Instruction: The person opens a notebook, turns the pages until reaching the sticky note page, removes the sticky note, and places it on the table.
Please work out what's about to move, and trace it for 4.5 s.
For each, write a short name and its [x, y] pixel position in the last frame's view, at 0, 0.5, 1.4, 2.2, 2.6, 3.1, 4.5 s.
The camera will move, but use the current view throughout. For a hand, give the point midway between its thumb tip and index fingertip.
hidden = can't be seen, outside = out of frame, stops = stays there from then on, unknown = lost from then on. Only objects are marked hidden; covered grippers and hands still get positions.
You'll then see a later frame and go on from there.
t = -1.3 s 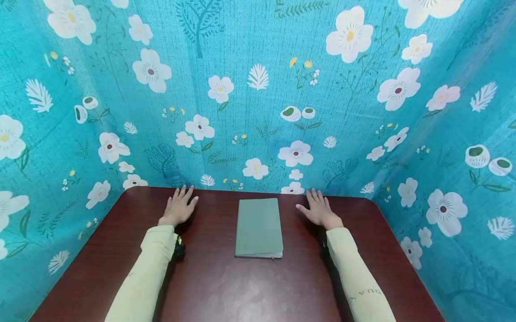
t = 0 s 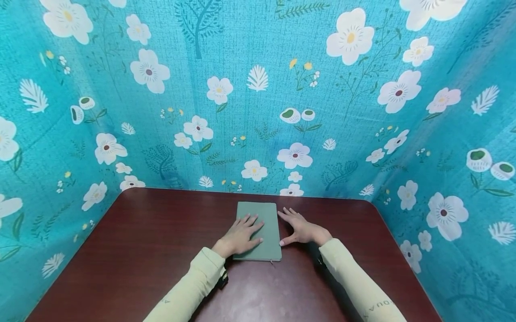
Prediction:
gray-green notebook: [258, 232] [258, 232] [257, 230] [255, 230] [254, 230] [252, 230] [235, 230]
left hand: [267, 231] [268, 231] [271, 230] [270, 207] [263, 203] [249, 201] [203, 223]

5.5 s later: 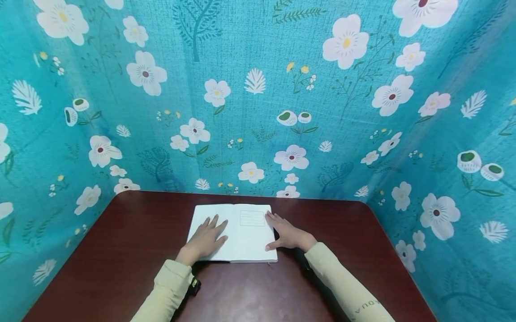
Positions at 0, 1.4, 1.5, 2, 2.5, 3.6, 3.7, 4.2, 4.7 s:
left hand: [230, 230] [229, 232] [228, 232] [228, 232] [241, 240] [249, 251] [248, 251] [244, 248] [249, 253]

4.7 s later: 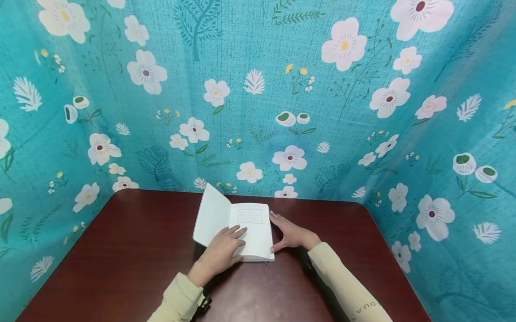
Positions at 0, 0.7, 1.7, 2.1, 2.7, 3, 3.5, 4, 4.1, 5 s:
left hand: [247, 252] [235, 240] [212, 235] [203, 238] [190, 244] [187, 251] [186, 257] [192, 238] [202, 235] [229, 227]

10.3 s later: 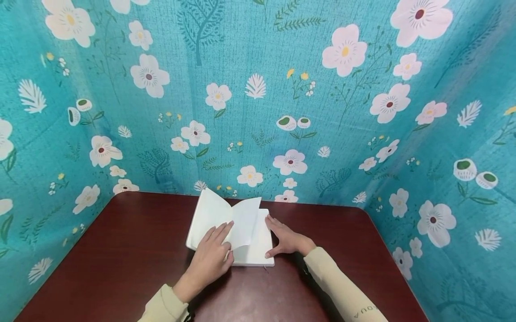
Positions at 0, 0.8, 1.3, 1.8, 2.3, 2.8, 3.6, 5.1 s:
left hand: [232, 253] [214, 237] [206, 238] [196, 242] [187, 255] [185, 263] [213, 236] [229, 236]

